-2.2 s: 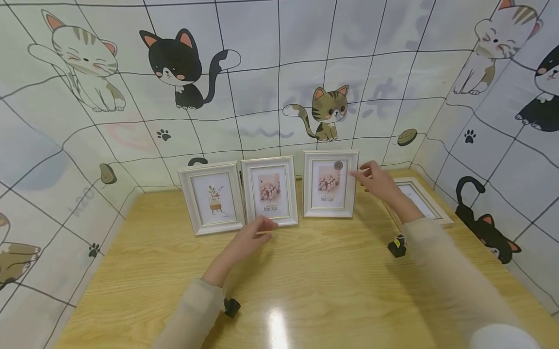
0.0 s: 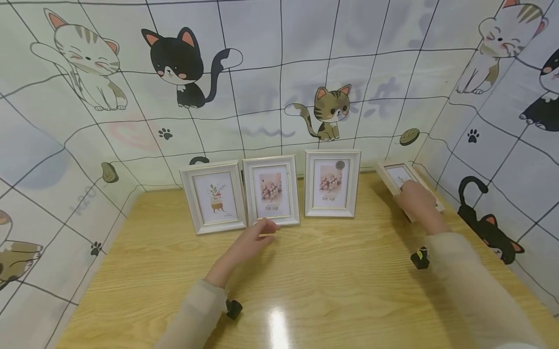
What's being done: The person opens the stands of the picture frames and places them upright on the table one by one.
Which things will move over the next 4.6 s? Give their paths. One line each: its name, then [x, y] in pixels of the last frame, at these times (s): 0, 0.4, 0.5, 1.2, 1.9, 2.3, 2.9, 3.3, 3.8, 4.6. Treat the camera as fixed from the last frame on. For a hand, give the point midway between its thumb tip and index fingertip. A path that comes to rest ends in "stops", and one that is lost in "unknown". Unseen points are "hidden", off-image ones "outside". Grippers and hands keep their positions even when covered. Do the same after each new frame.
light wooden picture frame: [409, 188] [413, 167] [414, 164] [413, 124] [377, 113] [346, 124] [315, 138] [307, 143] [308, 149] [305, 154]
left hand: [280, 233] [280, 233] [280, 233] [283, 227] [301, 200] [305, 181] [307, 164] [304, 166] [290, 168] [292, 178]
right hand: [405, 198] [416, 170] [418, 168] [414, 137] [378, 134] [350, 144] [321, 160] [313, 166] [316, 170] [314, 177]

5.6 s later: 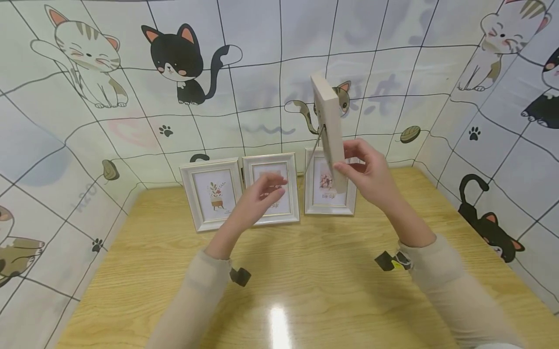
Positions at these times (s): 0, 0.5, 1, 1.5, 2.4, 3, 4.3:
light wooden picture frame: [330, 133] [379, 120] [420, 125] [417, 145] [396, 164] [398, 171] [397, 177]
left hand: [287, 184] [281, 192] [281, 195] [279, 197] [274, 200] [276, 202] [244, 209]
right hand: [341, 157] [383, 141] [418, 141] [414, 158] [393, 177] [390, 183] [419, 182]

